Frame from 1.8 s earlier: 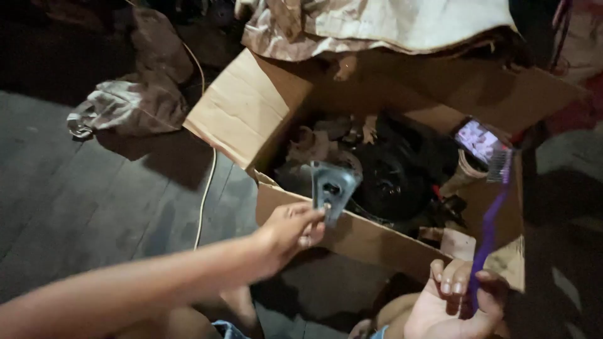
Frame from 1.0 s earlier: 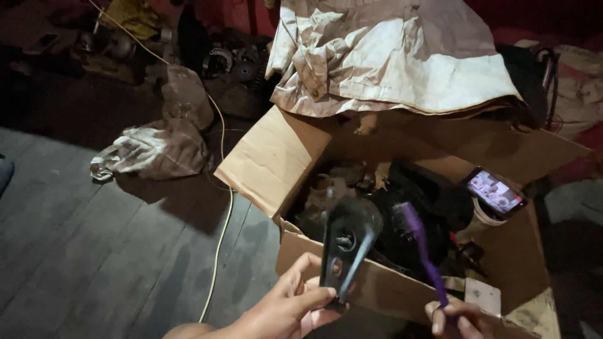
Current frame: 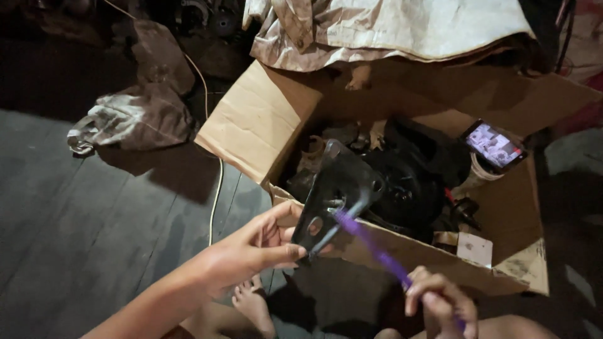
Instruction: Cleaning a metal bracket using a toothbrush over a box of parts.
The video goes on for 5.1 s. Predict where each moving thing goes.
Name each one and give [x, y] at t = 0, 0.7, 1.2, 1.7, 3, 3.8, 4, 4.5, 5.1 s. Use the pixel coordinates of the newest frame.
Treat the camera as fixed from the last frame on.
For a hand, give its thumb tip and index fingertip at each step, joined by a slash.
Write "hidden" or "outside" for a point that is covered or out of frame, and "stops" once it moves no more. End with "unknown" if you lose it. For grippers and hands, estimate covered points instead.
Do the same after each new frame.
triangular metal bracket: [332, 202] [331, 198] [334, 198] [335, 197] [333, 204] [365, 252] [360, 246] [367, 253] [327, 196]
purple toothbrush: [393, 266] [403, 257] [390, 268] [394, 266] [378, 281] [392, 223] [387, 207] [401, 215] [417, 240]
left hand: [301, 257]/[316, 228] [298, 254]/[317, 224] [298, 254]/[314, 227] [300, 251]/[317, 223] [301, 251]/[316, 225] [300, 298]/[320, 265] [303, 290]/[329, 259] [325, 294]/[343, 274] [299, 252]/[315, 219]
right hand: [428, 299]/[413, 296] [438, 292]/[420, 287] [434, 301]/[414, 302] [433, 298]/[414, 294] [417, 305]/[398, 308] [404, 279]/[387, 247] [391, 265]/[380, 251] [407, 262]/[392, 258] [437, 282]/[458, 243]

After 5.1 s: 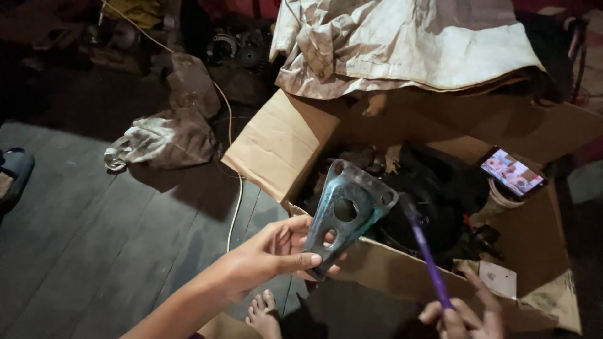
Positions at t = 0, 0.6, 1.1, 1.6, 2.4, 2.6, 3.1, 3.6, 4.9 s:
triangular metal bracket: [344, 215] [347, 223] [354, 225] [351, 221] [361, 211] [356, 217] [354, 220] [378, 239] [360, 231]
purple toothbrush: [432, 268] [385, 304] [403, 296] [414, 292] [405, 294] [400, 299] [410, 299] [417, 298] [424, 296]
left hand: [316, 265]/[332, 236] [319, 268]/[335, 246] [323, 271]/[339, 249] [320, 267]/[337, 246] [337, 262]/[351, 239] [329, 257]/[345, 238] [338, 262]/[348, 245] [351, 295]/[364, 269] [323, 274]/[343, 254]
right hand: [451, 314]/[473, 274] [409, 330]/outside [429, 326]/[421, 318] [439, 329]/[429, 316] [427, 335]/[427, 315] outside/[419, 323] [441, 338]/[426, 325] outside/[437, 316] [443, 324]/[443, 316]

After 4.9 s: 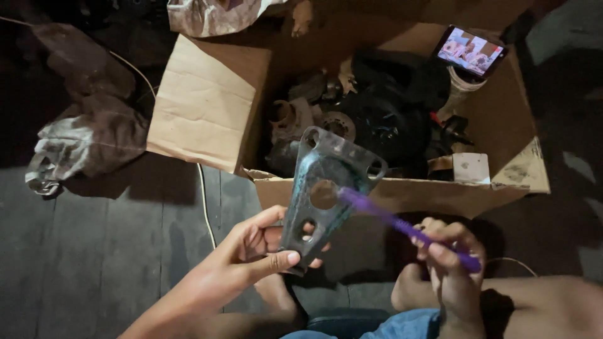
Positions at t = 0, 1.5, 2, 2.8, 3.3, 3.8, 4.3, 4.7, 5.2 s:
triangular metal bracket: [323, 196] [325, 195] [322, 189] [326, 191] [329, 196] [328, 197] [331, 196] [336, 197] [339, 205]
purple toothbrush: [409, 229] [384, 253] [389, 247] [403, 245] [424, 230] [416, 248] [405, 262] [426, 231] [457, 224]
left hand: [296, 261]/[313, 228] [298, 258]/[315, 224] [295, 259]/[315, 219] [296, 265]/[313, 227] [303, 280]/[316, 232] [307, 285]/[317, 236] [307, 281]/[319, 238] [305, 282]/[316, 240] [303, 289]/[318, 245]
right hand: [433, 250]/[432, 243] [415, 268]/[405, 264] [418, 265]/[412, 258] [429, 263]/[424, 257] [446, 251]/[441, 241] [447, 267]/[437, 261] [436, 276]/[425, 271] [449, 257]/[444, 245] [484, 253]/[478, 246]

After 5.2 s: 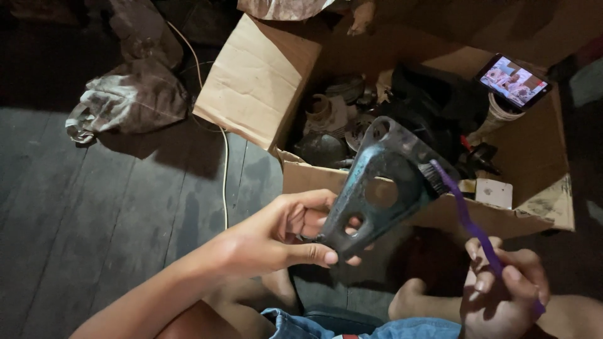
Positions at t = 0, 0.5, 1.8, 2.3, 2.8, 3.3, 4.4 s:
purple toothbrush: [483, 240] [485, 243] [458, 252] [451, 265] [429, 284] [433, 278] [470, 263]
right hand: [507, 273]/[503, 264] [512, 280]/[507, 270] [488, 286]/[485, 274] [479, 298]/[476, 284] [462, 304]/[456, 289] [470, 295]/[460, 285] [495, 289]/[491, 279]

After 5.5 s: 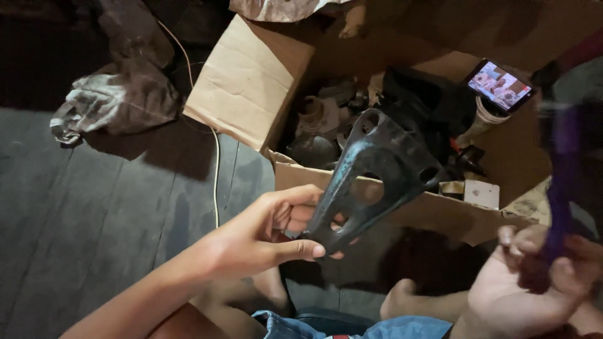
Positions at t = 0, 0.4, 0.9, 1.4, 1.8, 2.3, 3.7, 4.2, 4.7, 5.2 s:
triangular metal bracket: [366, 188] [372, 190] [373, 189] [373, 188] [372, 190] [365, 188] [368, 205] [375, 211] [389, 220] [389, 227]
purple toothbrush: [560, 202] [468, 229] [466, 226] [478, 226] [438, 238] [408, 255] [416, 259] [421, 251] [425, 252] [456, 214]
left hand: [319, 259]/[340, 222] [323, 257]/[341, 226] [322, 251]/[343, 224] [326, 256]/[343, 225] [324, 258]/[346, 230] [327, 255]/[334, 235] [324, 272]/[332, 249] [320, 275]/[330, 256] [319, 273]/[338, 257] [321, 276]/[344, 260]
right hand: [564, 266]/[574, 242] [490, 267]/[489, 241] [484, 259]/[485, 234] [498, 259]/[499, 232] [462, 268]/[458, 245] [442, 272]/[424, 254] [488, 260]/[434, 258] [514, 259]/[445, 251] [489, 256]/[444, 255] [521, 259]/[473, 232]

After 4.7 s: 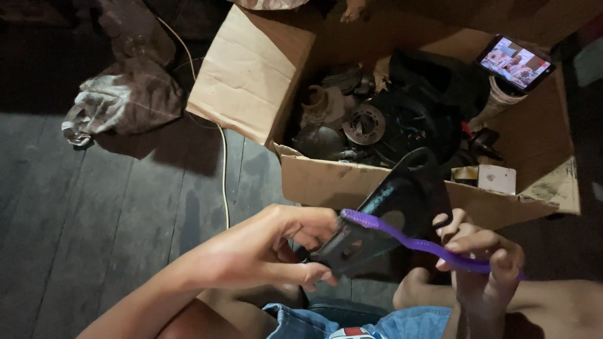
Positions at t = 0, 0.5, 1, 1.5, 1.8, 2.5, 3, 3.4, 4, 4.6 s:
triangular metal bracket: [389, 220] [390, 227] [393, 225] [382, 199] [373, 191] [371, 182] [364, 177] [363, 180] [361, 176] [373, 186]
purple toothbrush: [432, 249] [464, 208] [464, 227] [437, 254] [411, 268] [468, 230] [423, 250] [460, 227] [417, 253] [480, 238]
left hand: [318, 278]/[338, 261] [321, 280]/[344, 263] [326, 272]/[349, 254] [332, 261]/[352, 232] [329, 254]/[343, 227] [326, 250]/[346, 214] [325, 249]/[342, 208] [324, 250]/[344, 211] [322, 246]/[339, 206] [329, 255]/[343, 222]
right hand: [500, 251]/[452, 251] [536, 253]/[484, 226] [505, 256]/[484, 244] [444, 272]/[459, 268] [424, 289]/[434, 285] [485, 238]/[489, 241] [439, 255]/[442, 249] [471, 238]/[475, 237] [436, 258]/[436, 256] [494, 247]/[498, 249]

